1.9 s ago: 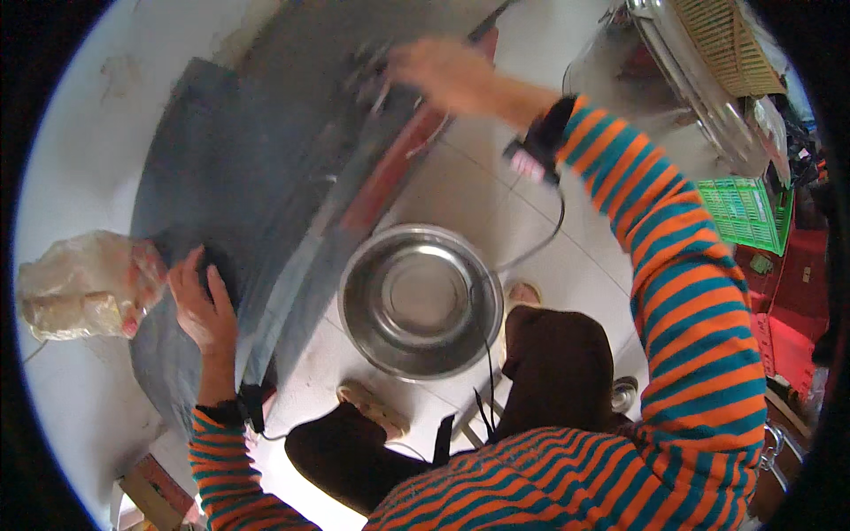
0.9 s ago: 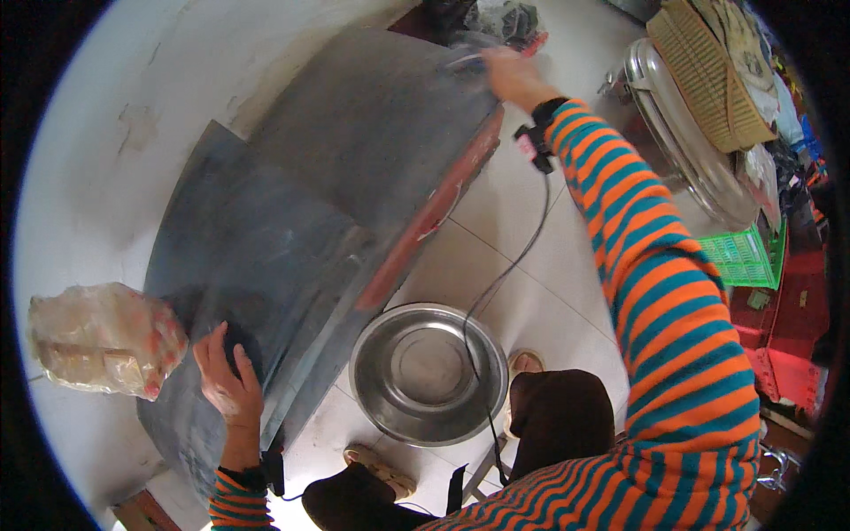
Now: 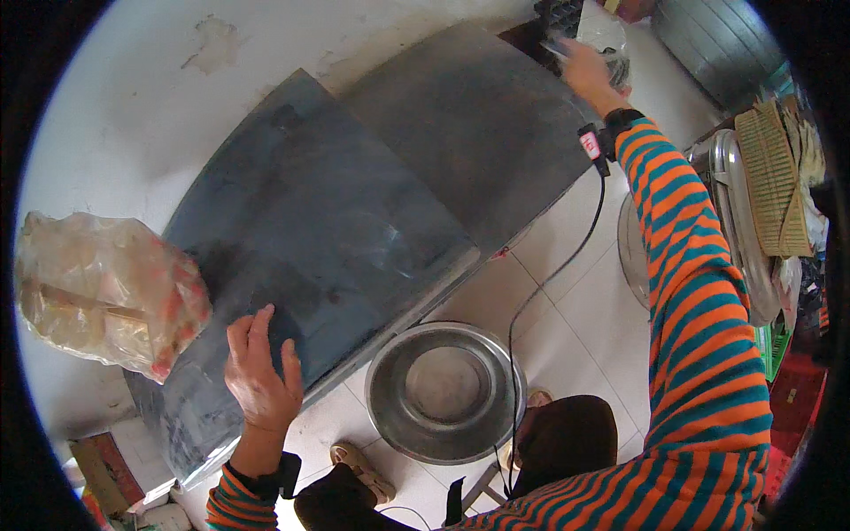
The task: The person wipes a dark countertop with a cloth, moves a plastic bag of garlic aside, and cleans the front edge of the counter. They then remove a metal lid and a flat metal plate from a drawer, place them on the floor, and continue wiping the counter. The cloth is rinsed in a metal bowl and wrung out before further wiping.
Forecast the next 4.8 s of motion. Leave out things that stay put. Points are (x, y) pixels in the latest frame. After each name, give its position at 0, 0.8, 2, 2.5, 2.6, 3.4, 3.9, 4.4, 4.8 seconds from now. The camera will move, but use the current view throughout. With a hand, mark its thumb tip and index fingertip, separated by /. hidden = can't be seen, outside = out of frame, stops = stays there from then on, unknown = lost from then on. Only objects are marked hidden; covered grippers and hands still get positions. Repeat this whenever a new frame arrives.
dark striped cloth: (555, 50) (567, 66) (459, 393) (459, 391) (462, 390) (442, 401) (464, 387) (499, 342) (529, 334)
round steel basin: (445, 392) (445, 392) (445, 392) (445, 392) (445, 392) (433, 396) (438, 389) (475, 363) (507, 337)
left hand: (284, 346)/(269, 309) (280, 341)/(269, 308) (296, 487)/(284, 470) (350, 471)/(344, 451) (388, 450)/(380, 432) (396, 429)/(396, 426) (402, 431)/(397, 421) (443, 415)/(446, 408) (482, 411)/(485, 402)
right hand: (559, 54)/(552, 42) (587, 77)/(573, 52) (489, 398)/(484, 378) (471, 400)/(468, 388) (472, 396)/(467, 378) (457, 392)/(453, 374) (472, 388)/(479, 380) (510, 348)/(517, 330) (520, 359)/(519, 336)

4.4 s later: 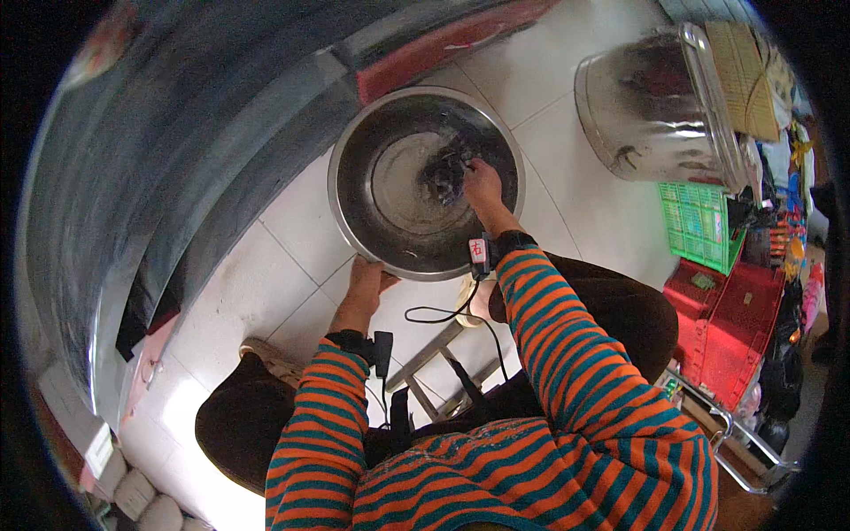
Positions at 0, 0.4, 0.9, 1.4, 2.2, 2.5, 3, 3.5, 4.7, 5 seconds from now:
dark striped cloth: (448, 173) (482, 166) (479, 157) (470, 147) (527, 126) (563, 122) (558, 143) (523, 104) (507, 152) (496, 156)
round steel basin: (425, 183) (462, 155) (487, 137) stops
small folding stool: (436, 374) (436, 374) (436, 374) (436, 374) (436, 374) (436, 374) (461, 359) (480, 344) (532, 295) (532, 295)
left hand: (387, 255)/(389, 249) (434, 246)/(436, 239) (480, 237)/(483, 240) (380, 205)/(374, 191) (622, 43)/(599, 20) (523, 196)/(517, 197) (468, 369)/(459, 377) (490, 387)/(479, 397) (342, 13)/(342, 18) outside
right hand: (461, 177)/(468, 161) (472, 193)/(471, 167) (482, 177)/(483, 142) (466, 146)/(460, 157) (522, 117)/(522, 111) (553, 114)/(551, 107) (554, 153)/(558, 126) (524, 107)/(520, 91) (523, 145)/(512, 134) (513, 162)/(493, 155)

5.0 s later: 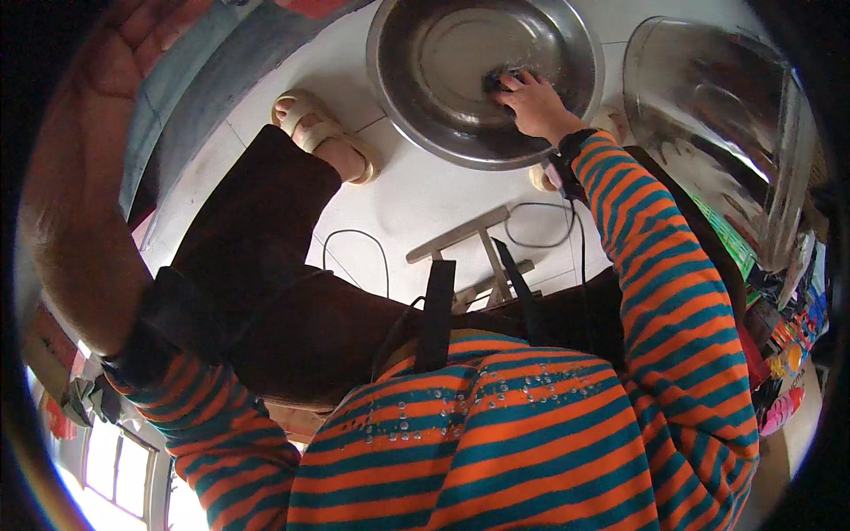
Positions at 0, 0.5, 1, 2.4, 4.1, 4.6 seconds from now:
dark striped cloth: (505, 86) (497, 76) (499, 77) (542, 73) (460, 98) (447, 96)
right hand: (523, 99)/(501, 85) (517, 79)/(512, 61) (506, 74)/(503, 61) (564, 1)/(538, 10) (500, 69)/(523, 54) (453, 38)/(453, 44)

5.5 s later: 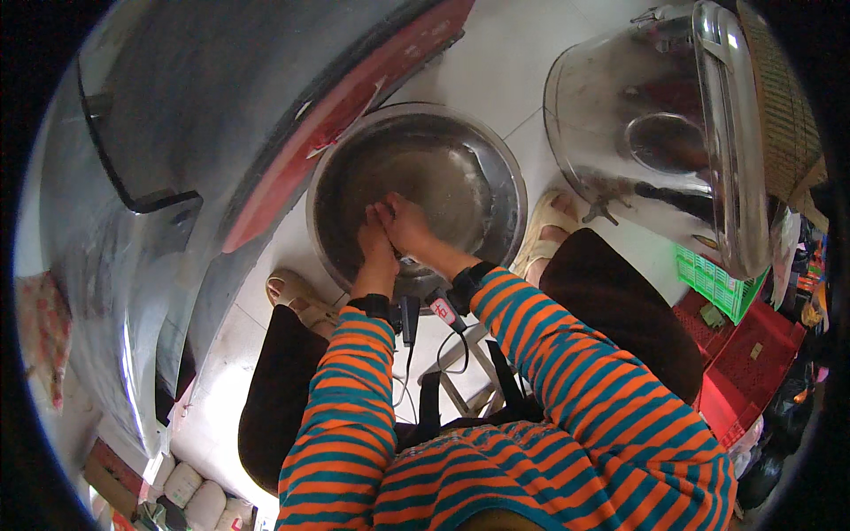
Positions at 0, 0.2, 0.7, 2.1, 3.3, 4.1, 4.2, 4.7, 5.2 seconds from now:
dark striped cloth: (397, 250) (414, 237) (383, 249) (429, 227) (409, 240) (416, 232) (408, 238) (413, 239) (406, 218)
left hand: (366, 208)/(387, 209) (398, 200)/(396, 199) (359, 216)/(384, 215) (415, 213)/(412, 207) (389, 210)/(399, 214) (392, 214)/(401, 216) (389, 214)/(411, 218) (389, 199)/(392, 205) (379, 218)/(384, 224)
right hand: (374, 207)/(383, 205) (402, 193)/(412, 191) (368, 225)/(372, 230) (425, 175)/(435, 165) (398, 214)/(401, 212) (406, 214)/(421, 195) (389, 215)/(397, 214) (396, 195)/(398, 203) (427, 222)/(414, 206)

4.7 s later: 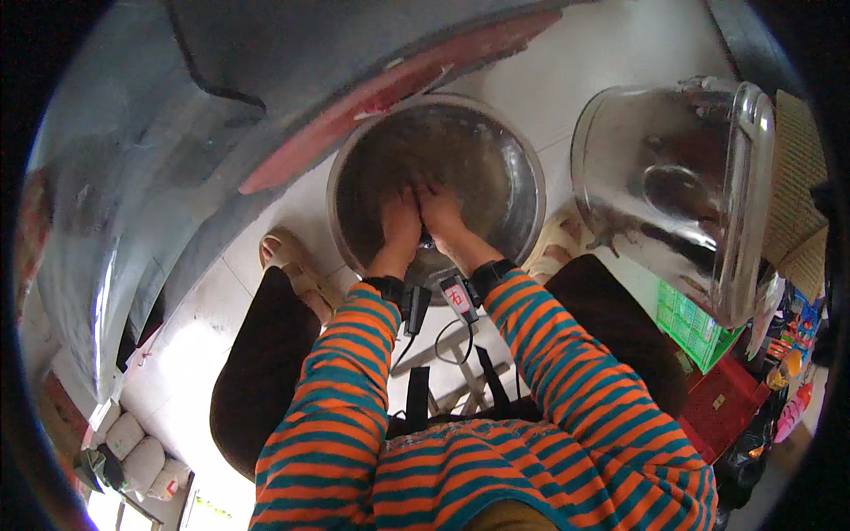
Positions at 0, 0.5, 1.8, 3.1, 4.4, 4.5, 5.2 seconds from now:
dark striped cloth: (424, 228) (419, 207) (466, 249) (432, 237) (506, 177) (538, 120) (533, 160)
left hand: (410, 184)/(408, 191) (392, 201)/(393, 208) (487, 281)/(483, 266) (459, 260)/(448, 242) (448, 186)/(439, 155) (389, 164)/(427, 158) (463, 202)/(466, 168)
right hand: (418, 181)/(416, 190) (440, 215)/(431, 197) (499, 273)/(462, 216) (468, 265)/(444, 228) (595, 146)/(563, 122) (690, 109)/(652, 91) (684, 99)/(628, 62)

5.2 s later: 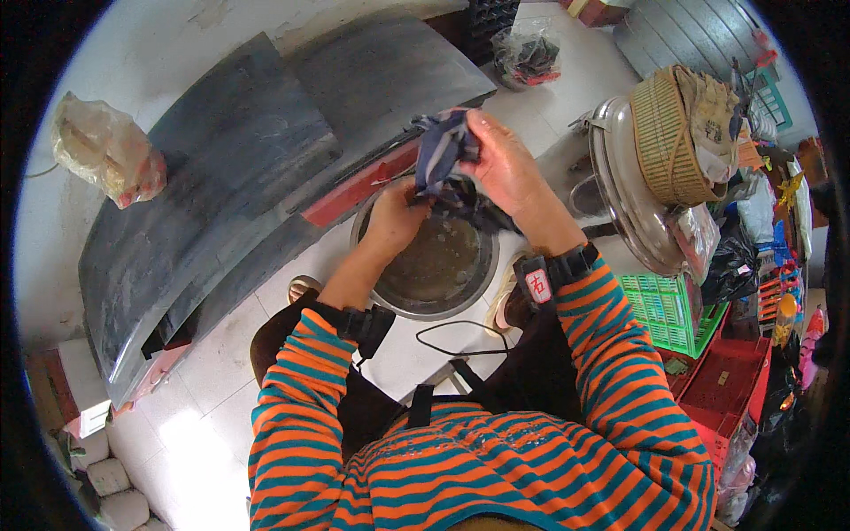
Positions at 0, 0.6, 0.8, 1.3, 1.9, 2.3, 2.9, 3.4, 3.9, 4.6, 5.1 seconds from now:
dark striped cloth: (449, 166) (434, 130) (394, 89) (366, 126) (352, 174) (345, 204) (369, 77) (475, 78) (366, 122) (316, 186) (358, 146)
left hand: (428, 202)/(429, 189) (329, 135)/(325, 121) (272, 124)/(275, 115) (241, 124)/(246, 115) (241, 126)/(246, 118) (266, 128)/(272, 122) (272, 132)/(275, 124) (267, 134)/(266, 122) (251, 150)/(241, 134) (261, 142)/(244, 133) (260, 149)/(243, 137)
right hand: (480, 116)/(459, 115) (438, 112)/(435, 90) (410, 94)/(401, 69) (379, 132)/(368, 115) (298, 228)/(283, 210) (345, 191)/(330, 174) (369, 95)/(360, 81) (489, 94)/(490, 80) (395, 163)/(370, 146) (323, 216)/(306, 200) (402, 153)/(384, 145)

